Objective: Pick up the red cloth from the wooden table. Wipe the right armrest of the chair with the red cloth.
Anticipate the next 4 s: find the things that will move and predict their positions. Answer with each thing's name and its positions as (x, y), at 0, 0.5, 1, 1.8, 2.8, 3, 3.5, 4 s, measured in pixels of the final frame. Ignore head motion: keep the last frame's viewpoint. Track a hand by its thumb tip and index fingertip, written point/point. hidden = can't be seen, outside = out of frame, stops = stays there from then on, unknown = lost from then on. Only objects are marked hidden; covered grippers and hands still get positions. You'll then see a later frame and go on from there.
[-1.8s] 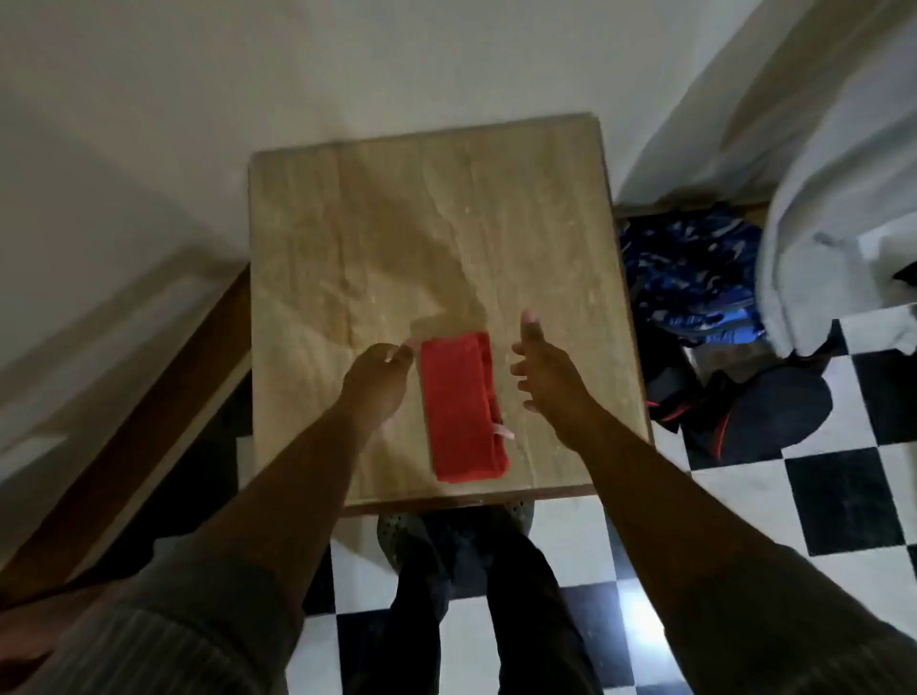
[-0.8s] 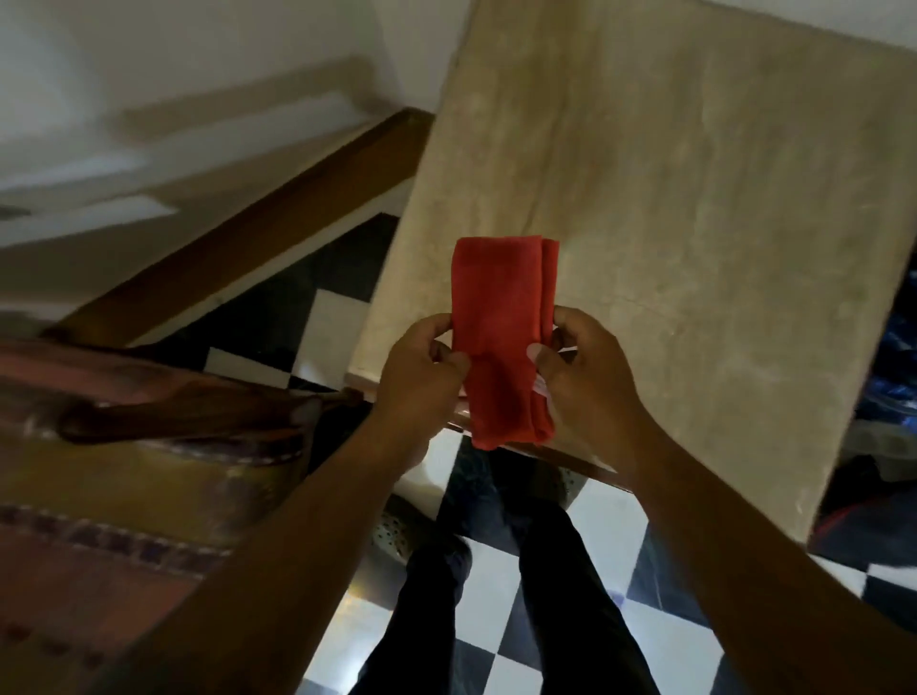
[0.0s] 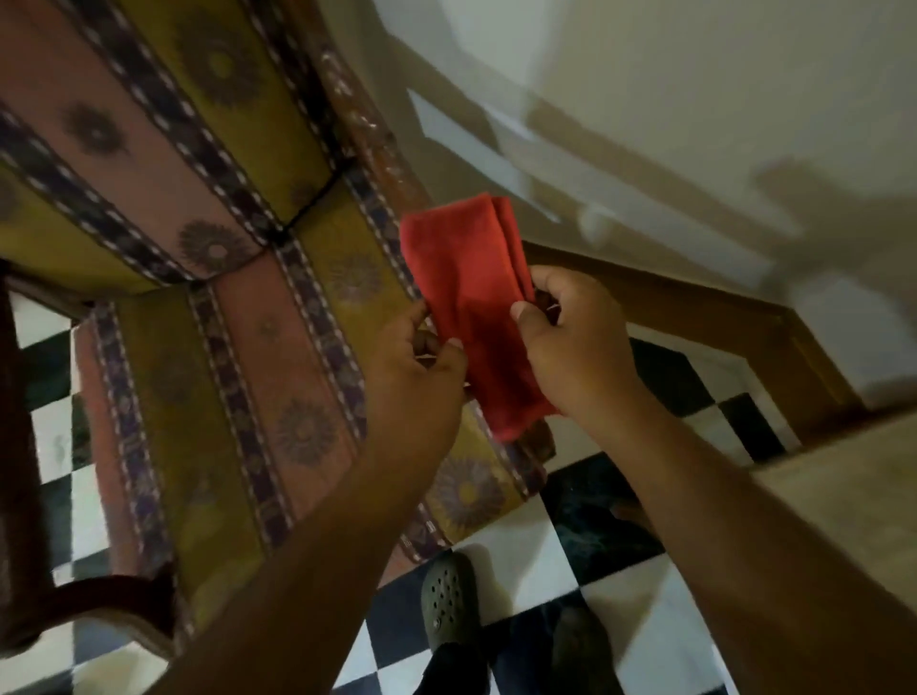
folded red cloth: (480, 314) (466, 310) (444, 297) (424, 251) (392, 206) (388, 189) (362, 142) (349, 105)
left hand: (451, 337)/(441, 293) (417, 341)/(410, 329) (430, 374)/(399, 316) (430, 376)/(400, 320) (379, 306)/(350, 246) (379, 305)/(349, 248) (381, 304)/(354, 254) (385, 306)/(356, 258)
right hand: (517, 293)/(510, 266) (440, 345)/(447, 279) (431, 308)/(428, 244) (407, 251)/(411, 188) (379, 224)/(362, 167) (374, 184)/(385, 120) (337, 149)/(343, 84) (311, 106)/(308, 61)

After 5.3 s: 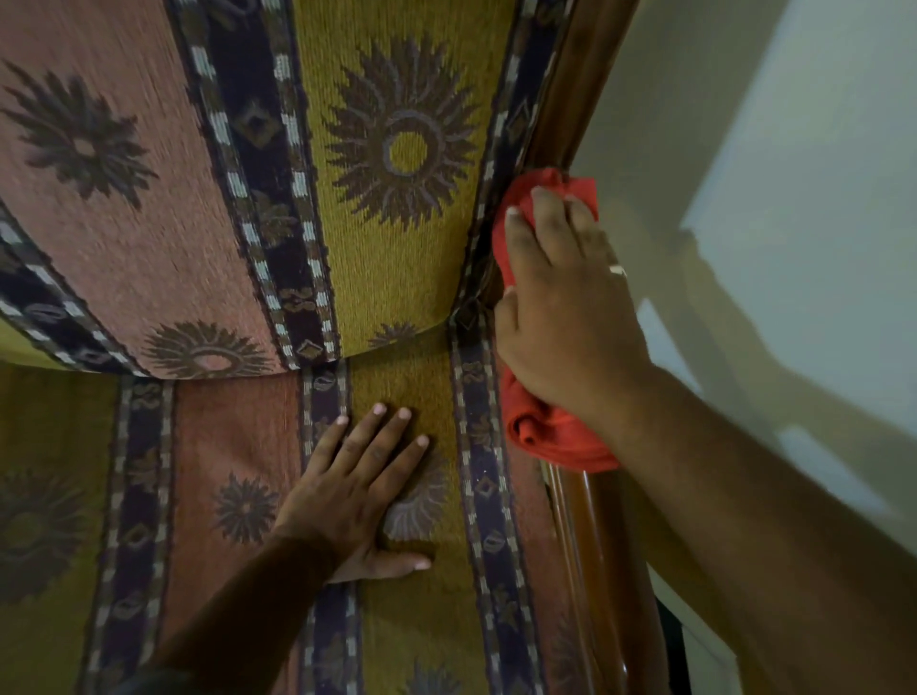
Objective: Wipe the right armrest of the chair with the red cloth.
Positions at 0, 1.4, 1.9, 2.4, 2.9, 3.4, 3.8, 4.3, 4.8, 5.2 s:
folded red cloth: (555, 320) (554, 295) (570, 348) (610, 603) (591, 487) (561, 337) (587, 473) (587, 512) (596, 556) (607, 597)
right hand: (505, 286)/(523, 204) (500, 272)/(538, 172) (513, 316)/(556, 223) (570, 565)/(586, 448) (558, 443)/(603, 353) (512, 292)/(559, 206) (537, 439)/(580, 334) (548, 493)/(577, 389) (545, 524)/(588, 426) (556, 556)/(581, 461)

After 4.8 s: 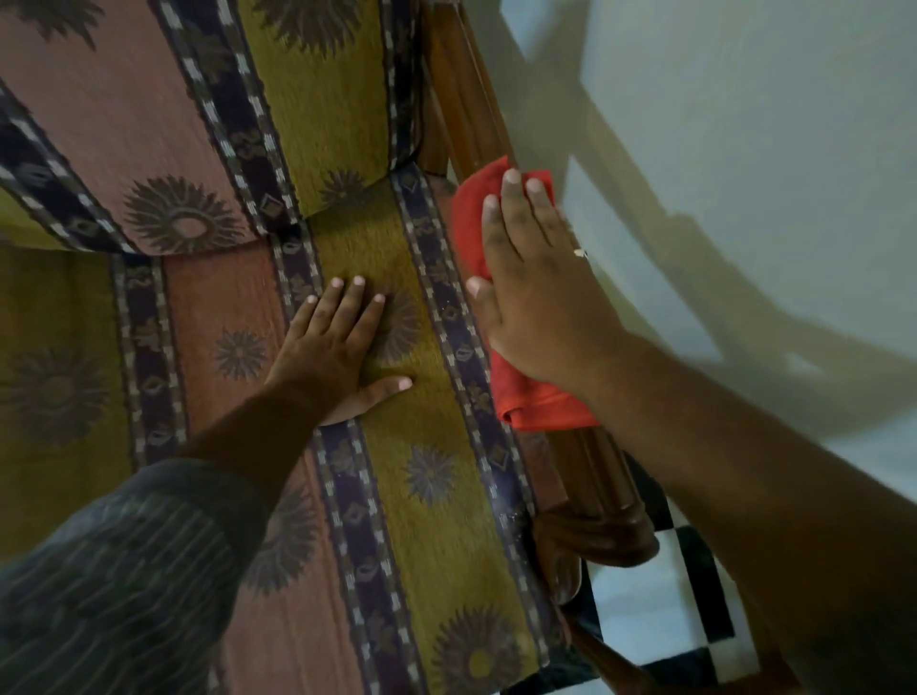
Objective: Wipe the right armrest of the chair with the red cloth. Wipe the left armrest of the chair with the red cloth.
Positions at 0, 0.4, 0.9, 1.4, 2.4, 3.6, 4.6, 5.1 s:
folded red cloth: (521, 297) (536, 328) (572, 443) (567, 438) outside outside outside outside
left hand: (409, 377)/(374, 291) (407, 377)/(370, 294) (420, 397)/(372, 333) (521, 414)/(524, 461) outside outside outside outside
right hand: (477, 276)/(499, 192) (491, 302)/(499, 224) (538, 411)/(561, 330) (610, 357)/(609, 369) outside (53, 591)/(45, 491) (63, 594)/(52, 487) (54, 594)/(53, 486)

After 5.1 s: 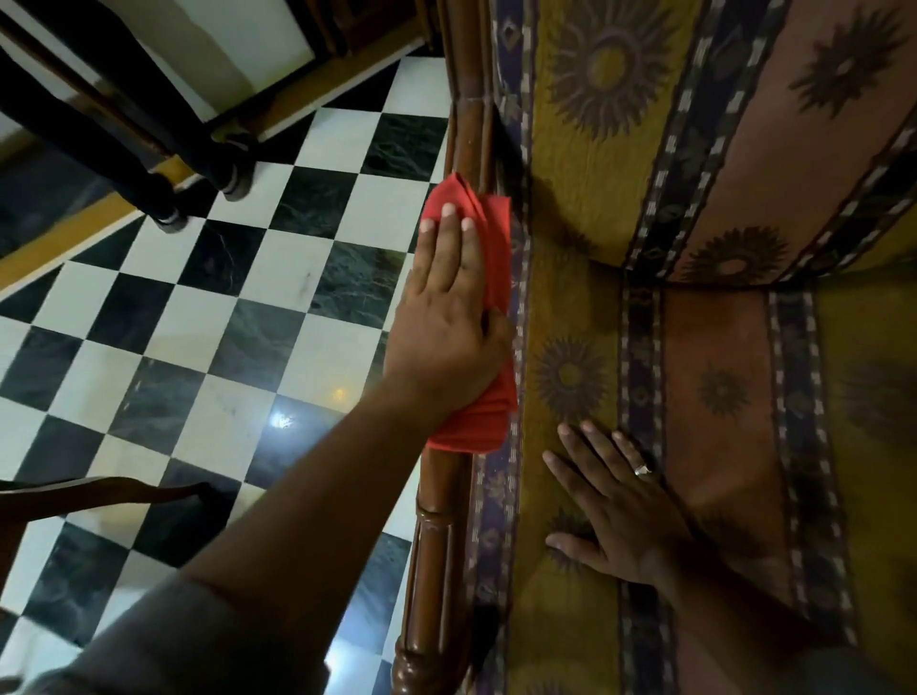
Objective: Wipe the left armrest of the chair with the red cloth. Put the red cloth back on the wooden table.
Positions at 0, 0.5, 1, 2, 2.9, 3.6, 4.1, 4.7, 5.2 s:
folded red cloth: (468, 315) (471, 310) (472, 231) (475, 214) (471, 234) (449, 529) (441, 566) hidden hidden
left hand: (499, 304)/(465, 217) (510, 307)/(482, 219) (520, 214)/(511, 137) (518, 210)/(503, 126) (518, 235)/(509, 135) (506, 542)/(479, 443) (411, 535)/(406, 530) unknown
right hand: (549, 535)/(552, 449) (526, 440)/(528, 357) (523, 440)/(528, 360) (525, 439)/(529, 358) (524, 436)/(528, 354) (527, 439)/(543, 376) (444, 541)/(464, 540) unknown

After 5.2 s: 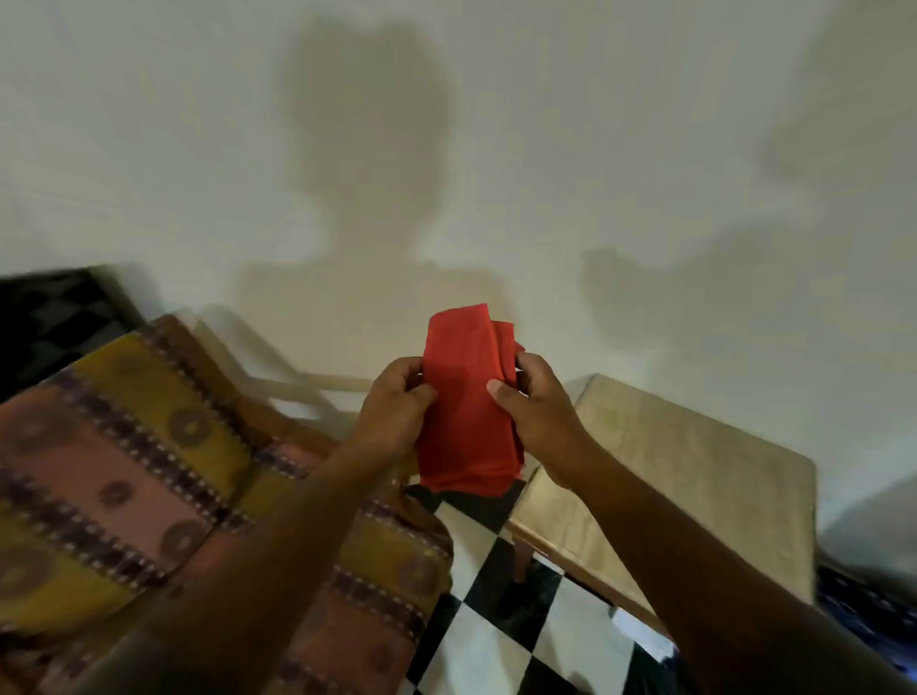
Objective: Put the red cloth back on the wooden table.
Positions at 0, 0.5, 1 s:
folded red cloth: (467, 401) (710, 410) (703, 496)
left hand: (426, 384)/(437, 363) (679, 384)/(692, 372) (678, 476)/(688, 464)
right hand: (489, 368)/(503, 345) (747, 410)/(753, 385) (728, 503)/(733, 492)

